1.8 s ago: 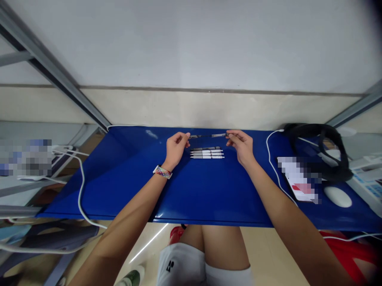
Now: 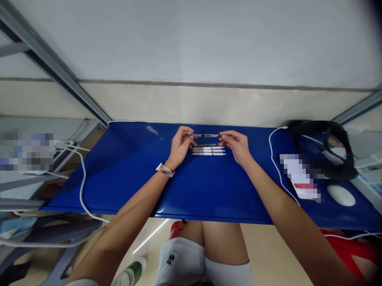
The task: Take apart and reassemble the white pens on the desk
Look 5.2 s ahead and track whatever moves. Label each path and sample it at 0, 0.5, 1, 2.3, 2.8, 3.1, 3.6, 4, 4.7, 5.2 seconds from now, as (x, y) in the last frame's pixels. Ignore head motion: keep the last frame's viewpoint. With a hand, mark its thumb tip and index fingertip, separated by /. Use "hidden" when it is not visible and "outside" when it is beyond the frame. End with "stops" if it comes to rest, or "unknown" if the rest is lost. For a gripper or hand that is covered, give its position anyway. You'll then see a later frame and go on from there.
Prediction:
left hand: (194, 135)/(192, 132) (198, 136)/(194, 135) (200, 138)/(200, 134) (199, 138)/(198, 135) (200, 137)/(198, 136) (201, 137)/(199, 135) stops
right hand: (221, 136)/(221, 133) (223, 134)/(223, 132) (225, 133)/(224, 131) (223, 134)/(221, 133) (221, 136)/(220, 133) (227, 131)/(223, 130) (228, 132)/(221, 128) (226, 135)/(223, 130) (228, 134)/(226, 128) (228, 133)/(225, 128)

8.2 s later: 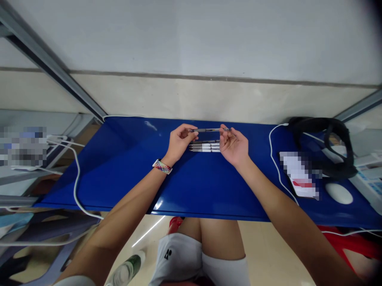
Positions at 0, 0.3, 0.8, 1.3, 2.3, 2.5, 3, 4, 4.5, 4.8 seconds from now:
dark gray pen: (209, 130) (209, 130) (209, 130) (208, 130) (207, 138) (208, 139) (207, 141) (208, 144) (205, 145) (205, 145)
white pen with gray grip: (207, 150) (207, 150) (207, 150) (207, 150) (207, 150) (207, 150) (207, 150) (207, 150) (206, 158) (207, 159)
left hand: (199, 133)/(197, 130) (199, 133)/(197, 130) (200, 133)/(197, 130) (197, 133)/(195, 129) (195, 138)/(199, 138) (194, 140)/(199, 140) (195, 141)/(197, 143) (194, 141)/(197, 145) (189, 132)/(192, 136) (190, 134)/(193, 137)
right hand: (229, 130)/(224, 125) (228, 128)/(225, 126) (227, 128)/(224, 126) (223, 129)/(220, 127) (220, 136)/(216, 137) (220, 137)/(216, 138) (221, 141)/(218, 142) (221, 141)/(221, 144) (206, 160)/(206, 159) (210, 160)/(213, 160)

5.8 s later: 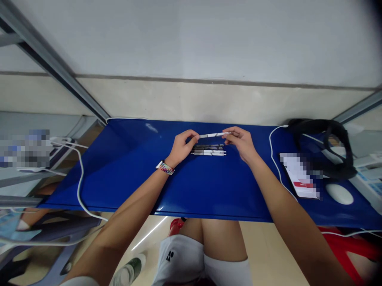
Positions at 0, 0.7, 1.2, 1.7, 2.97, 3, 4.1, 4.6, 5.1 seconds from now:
white pen with gray grip: (213, 135) (210, 134) (209, 134) (209, 133) (210, 133) (210, 133) (211, 129) (215, 129) (218, 128)
left hand: (199, 135)/(199, 141) (196, 133)/(196, 139) (193, 129)/(189, 144) (198, 133)/(197, 137) (200, 137)/(198, 135) (200, 137)/(199, 137) (195, 132)/(192, 130) stops
right hand: (223, 135)/(224, 132) (222, 136)/(222, 134) (221, 136)/(221, 133) (221, 135)/(222, 133) (224, 134)/(224, 131) (224, 133)/(224, 131) (227, 131)/(227, 128) (231, 129)/(233, 126) (237, 127)/(237, 126)

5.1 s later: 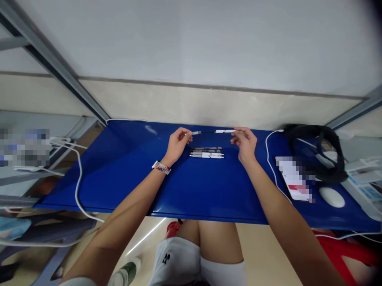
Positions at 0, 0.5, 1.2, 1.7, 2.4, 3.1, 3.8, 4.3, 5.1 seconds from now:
white pen with gray grip: (215, 132) (216, 131) (216, 131) (216, 131) (209, 137) stops
left hand: (193, 132)/(191, 135) (192, 133)/(191, 133) (193, 133)/(191, 133) (193, 133)/(191, 133) (196, 133)/(195, 143) (197, 135)/(197, 135) (191, 131)/(196, 133) (197, 139)/(198, 129) (199, 139)/(198, 140)
right hand: (234, 131)/(235, 129) (236, 131)/(236, 129) (236, 131)/(236, 129) (236, 130)/(236, 129) (222, 136)/(224, 134) stops

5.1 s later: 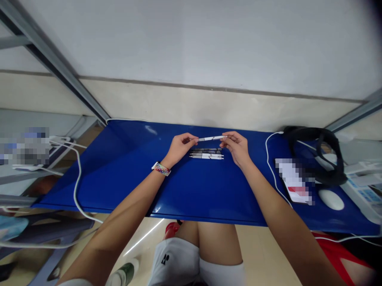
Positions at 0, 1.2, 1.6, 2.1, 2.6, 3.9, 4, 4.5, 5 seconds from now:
left hand: (199, 140)/(198, 141) (202, 140)/(199, 137) (199, 137)/(195, 135) stops
right hand: (222, 138)/(223, 135) (227, 132)/(230, 132) (227, 132)/(227, 127) (230, 133)/(222, 134) (229, 134)/(223, 133) (228, 134)/(223, 130) stops

